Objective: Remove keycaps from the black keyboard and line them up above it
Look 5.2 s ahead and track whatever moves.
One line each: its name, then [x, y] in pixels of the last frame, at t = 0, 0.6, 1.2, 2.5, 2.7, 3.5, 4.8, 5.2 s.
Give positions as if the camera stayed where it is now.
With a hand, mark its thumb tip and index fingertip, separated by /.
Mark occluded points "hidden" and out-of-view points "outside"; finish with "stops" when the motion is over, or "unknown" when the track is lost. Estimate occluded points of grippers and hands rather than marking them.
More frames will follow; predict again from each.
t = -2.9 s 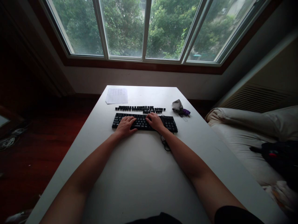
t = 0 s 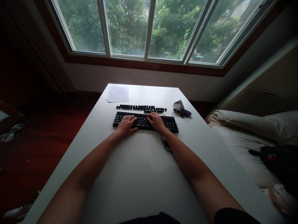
right hand: [148, 118]/[148, 119] [148, 118]/[148, 119] [148, 119]/[148, 119] [148, 120]/[149, 122] [146, 121]/[148, 122] [142, 124]/[145, 115] [149, 120]/[147, 117] [149, 119]/[148, 118]

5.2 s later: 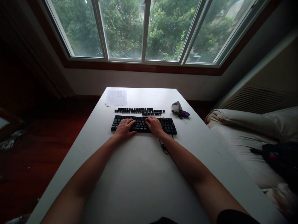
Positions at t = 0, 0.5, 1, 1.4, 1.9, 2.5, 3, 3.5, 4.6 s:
right hand: [146, 122]/[146, 122] [146, 123]/[146, 122] [146, 121]/[146, 122] [145, 112]/[150, 116] [141, 112]/[145, 116] [144, 115]/[143, 113] [144, 114]/[143, 113] [147, 120]/[146, 119] [147, 122]/[146, 120]

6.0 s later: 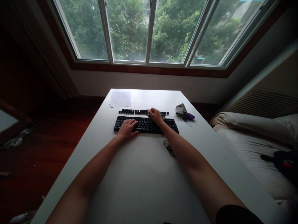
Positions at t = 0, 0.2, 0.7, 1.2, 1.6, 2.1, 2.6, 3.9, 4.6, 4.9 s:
black keycap: hidden hidden [151, 114] [151, 116] [152, 116] [154, 119] stops
right hand: [149, 112]/[151, 115] [151, 115]/[151, 113] [151, 117]/[149, 115] [151, 117]/[151, 114] [154, 118]/[152, 117] [156, 122]/[153, 120] [155, 121]/[153, 119] [155, 122]/[154, 120] [156, 121]/[155, 120] [156, 123]/[155, 122]

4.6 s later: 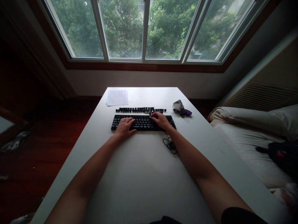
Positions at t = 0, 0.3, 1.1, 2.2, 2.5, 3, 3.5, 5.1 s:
wire keycap puller with dark handle: [181, 114] [181, 114] [181, 114] [181, 114] [181, 114] [181, 114] [181, 114] [176, 106]
right hand: [152, 118]/[152, 117] [152, 120]/[152, 119] [153, 121]/[152, 121] [151, 109]/[154, 114] [153, 116]/[153, 118] [153, 120]/[151, 121] [155, 118]/[153, 118] [176, 112]/[177, 109]

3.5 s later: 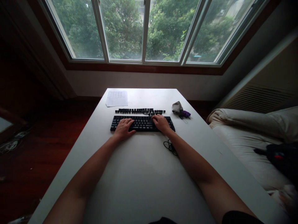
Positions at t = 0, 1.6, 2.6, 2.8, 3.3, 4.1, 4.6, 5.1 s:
wire keycap puller with dark handle: [180, 116] [175, 108] [158, 111] [159, 111] [153, 111] [150, 114] [155, 114] [151, 113]
right hand: [154, 119]/[152, 119] [175, 113]/[176, 111] [158, 113]/[156, 115] [157, 113]/[156, 112] [153, 113]/[152, 112] [150, 120]/[150, 119] [156, 115]/[156, 115] [152, 115]/[152, 114]

